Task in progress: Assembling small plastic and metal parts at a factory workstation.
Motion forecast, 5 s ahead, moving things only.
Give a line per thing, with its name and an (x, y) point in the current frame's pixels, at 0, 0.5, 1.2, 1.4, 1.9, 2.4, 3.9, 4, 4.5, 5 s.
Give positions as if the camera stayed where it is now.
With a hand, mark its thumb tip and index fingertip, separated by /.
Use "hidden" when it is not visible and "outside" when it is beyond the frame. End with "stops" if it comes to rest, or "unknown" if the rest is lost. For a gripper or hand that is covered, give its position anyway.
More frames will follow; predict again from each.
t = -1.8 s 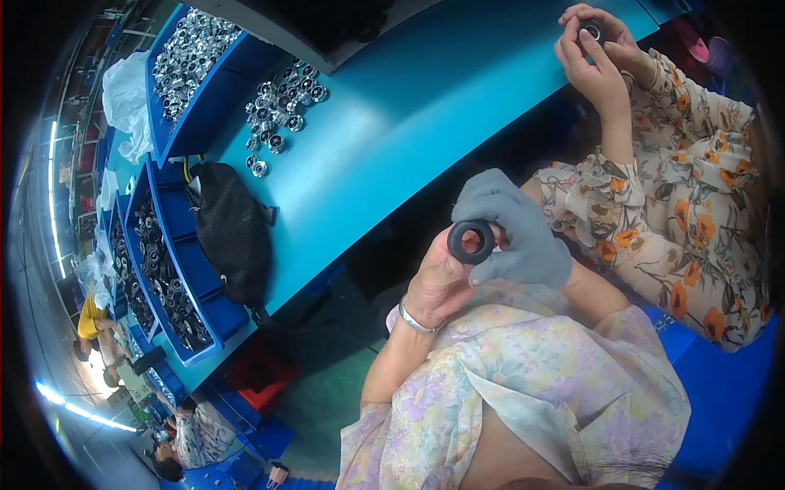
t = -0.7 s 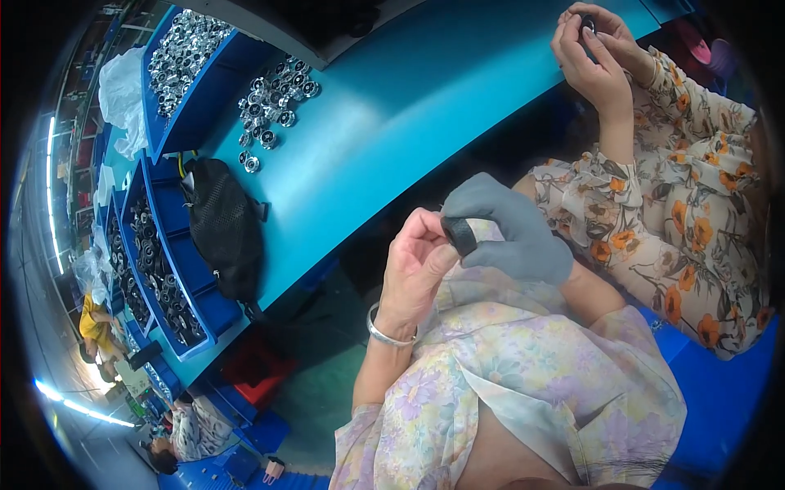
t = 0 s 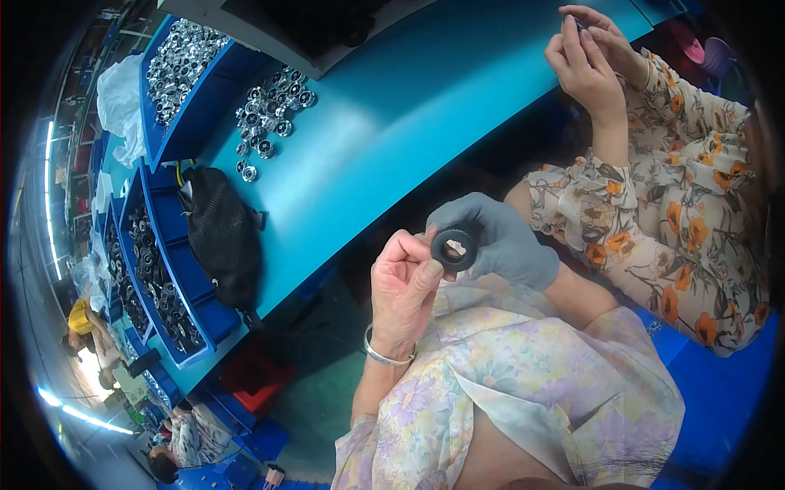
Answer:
black rubber toy tire: (454, 250) (453, 250) (445, 263) (441, 272) (431, 274) (416, 268) (416, 294) (419, 291) (413, 278) (409, 279)
left hand: (436, 267)/(425, 261) (435, 267)/(424, 262) (417, 269)/(415, 269) (411, 280)/(411, 276) (402, 280)/(402, 278) (392, 275)/(395, 266) (438, 311)/(395, 278) (440, 308)/(398, 274) (434, 288)/(407, 261) (441, 288)/(403, 260)
right hand: (464, 279)/(444, 224) (459, 280)/(438, 225) (453, 289)/(435, 240) (443, 294)/(428, 253) (435, 296)/(422, 258) (422, 290)/(406, 253) (438, 295)/(399, 280) (436, 293)/(399, 280) (426, 277)/(397, 271) (422, 279)/(396, 281)

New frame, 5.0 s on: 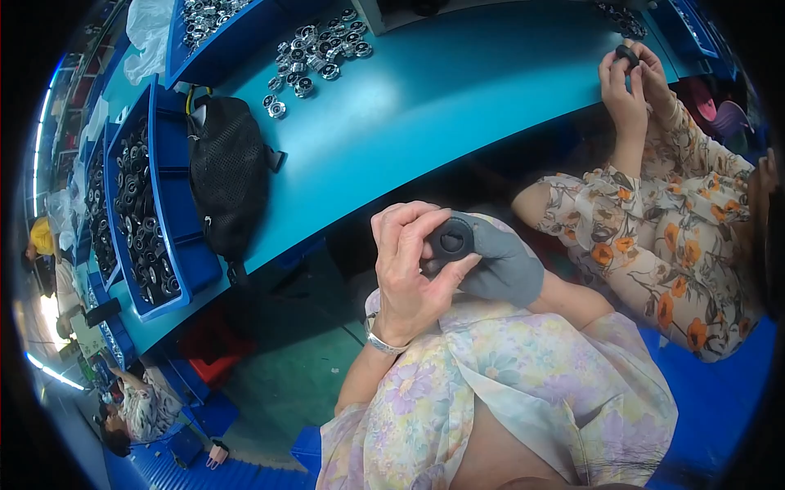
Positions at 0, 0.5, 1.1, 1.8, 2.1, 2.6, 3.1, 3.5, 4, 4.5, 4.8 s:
black rubber toy tire: (451, 239) (458, 242) (470, 237) (458, 235) (437, 249) (435, 253) (442, 263) (440, 269) (370, 268) (325, 285) (340, 269)
right hand: (470, 238)/(436, 239) (477, 234)/(443, 238) (491, 230)/(454, 234) (472, 243)/(454, 221) (464, 272)/(461, 223) (446, 277)/(432, 223) (444, 294)/(432, 243) (441, 298)/(431, 248) (392, 224)/(374, 194) (315, 94)/(308, 76) (343, 79)/(337, 65)

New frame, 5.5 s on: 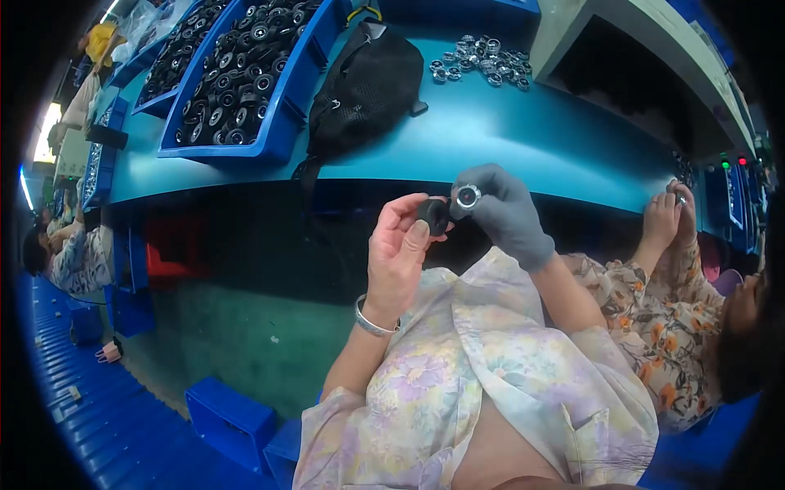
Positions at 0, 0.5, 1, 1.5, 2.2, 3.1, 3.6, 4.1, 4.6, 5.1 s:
black rubber toy tire: (433, 217) (446, 228) (447, 232) (448, 237) (440, 241) (430, 239) (432, 249) (439, 255) (441, 266) (436, 268)
chrome toy wheel hub: (467, 196) (460, 233) (455, 238) (456, 245) (440, 245) (429, 242) (431, 252) (438, 260) (439, 270) (435, 269)
left hand: (424, 224)/(425, 199) (446, 240)/(445, 214) (455, 248)/(450, 218) (465, 258)/(453, 217) (434, 252)/(433, 227) (426, 241)/(424, 227) (430, 257)/(429, 248) (432, 259)/(432, 252) (434, 275)/(431, 268) (432, 270)/(430, 266)
right hand: (468, 204)/(462, 186) (458, 253)/(461, 226) (457, 256)/(461, 236) (463, 257)/(468, 240) (442, 247)/(440, 234) (439, 235)/(434, 235) (439, 252)/(438, 249) (443, 259)/(439, 252) (440, 271)/(437, 261) (443, 278)/(437, 255)

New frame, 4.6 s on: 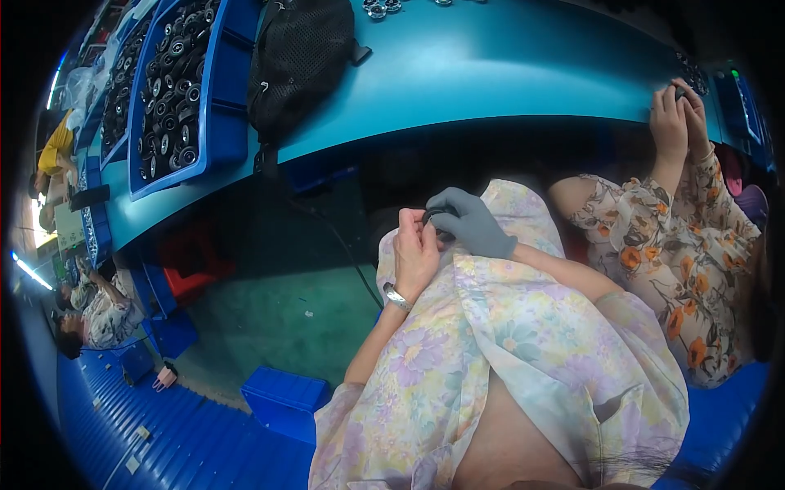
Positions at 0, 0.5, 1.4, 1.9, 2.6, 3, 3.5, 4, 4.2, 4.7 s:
black rubber toy tire: (437, 214) (432, 218) (435, 222) (434, 223) (433, 226) (432, 225) (437, 242) (435, 240) (438, 243) (442, 242)
chrome toy wheel hub: (435, 219) (430, 219) (436, 227) (434, 226) (432, 229) (431, 227) (437, 243) (435, 241) (438, 245) (442, 245)
left hand: (431, 225)/(427, 219) (428, 221)/(426, 216) (428, 228)/(424, 217) (428, 229)/(426, 221) (428, 234)/(422, 220) (431, 231)/(429, 223) (434, 246)/(434, 241) (428, 246)/(426, 235) (432, 250)/(429, 239) (436, 245)/(437, 236)
right hand: (436, 221)/(432, 210) (441, 228)/(429, 204) (438, 220)/(435, 213) (442, 225)/(436, 215) (444, 227)/(436, 215) (444, 232)/(435, 213) (444, 260)/(429, 236) (451, 250)/(438, 223) (452, 250)/(439, 228) (451, 240)/(440, 226)

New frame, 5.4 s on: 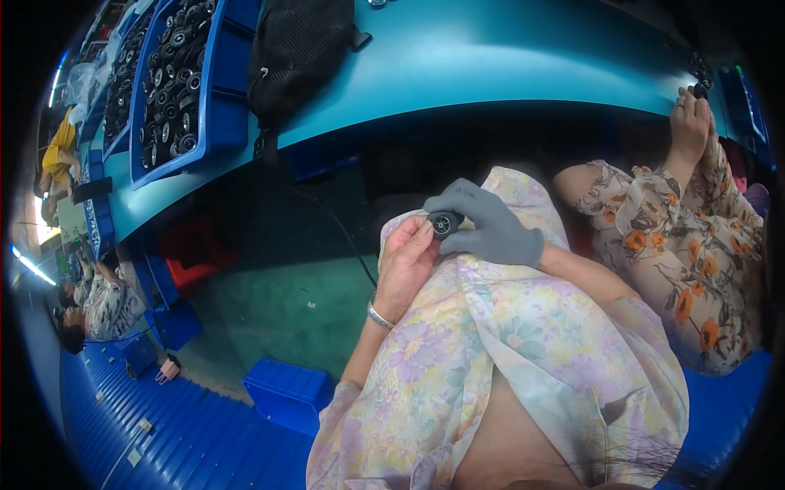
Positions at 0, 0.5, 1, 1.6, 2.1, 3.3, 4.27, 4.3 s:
black rubber toy tire: (443, 224) (441, 223) (444, 219) (439, 219) (440, 219) (451, 198) (437, 215) (437, 215)
chrome toy wheel hub: (442, 225) (440, 225) (443, 219) (441, 222) (444, 224) (452, 197) (437, 216) (437, 216)
left hand: (427, 224)/(439, 222) (421, 223)/(436, 216) (426, 216)/(442, 213) (424, 221)/(438, 215) (440, 232)/(442, 221) (425, 219)/(423, 200) (423, 218)/(436, 218) (423, 218)/(436, 219)
right hand: (448, 248)/(430, 212) (447, 245)/(431, 206) (450, 242)/(434, 204) (452, 215)/(441, 211) (451, 213)/(447, 216) (464, 182)/(441, 198) (448, 221)/(447, 223) (448, 221)/(447, 224)

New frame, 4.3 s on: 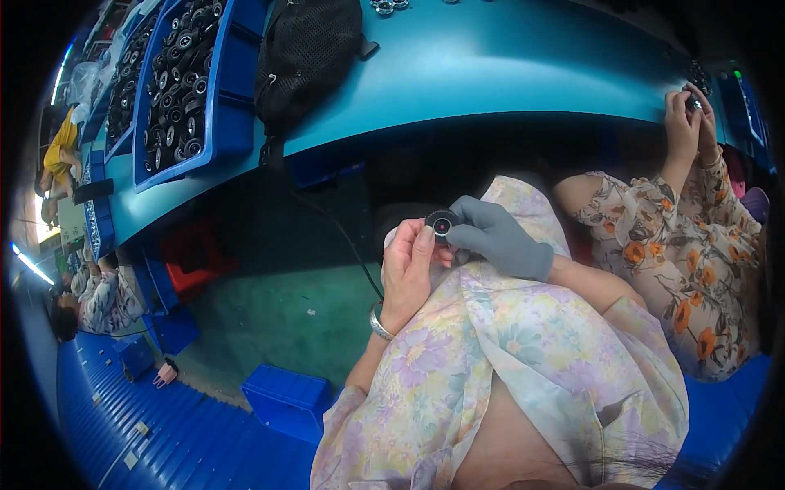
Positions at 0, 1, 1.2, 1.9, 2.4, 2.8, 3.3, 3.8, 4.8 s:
left hand: (428, 229)/(440, 229) (433, 239)/(435, 235) (439, 245)/(437, 234) (437, 250)/(437, 243) (432, 244)/(432, 237) (408, 232)/(417, 197) (411, 241)/(434, 215) (412, 242)/(433, 216) (445, 242)/(416, 205)
right hand: (452, 232)/(451, 234) (444, 222)/(449, 237) (444, 224)/(449, 239) (441, 219)/(447, 236) (444, 218)/(449, 237) (446, 246)/(433, 221) (440, 267)/(425, 225) (438, 263)/(428, 221) (450, 209)/(424, 212)

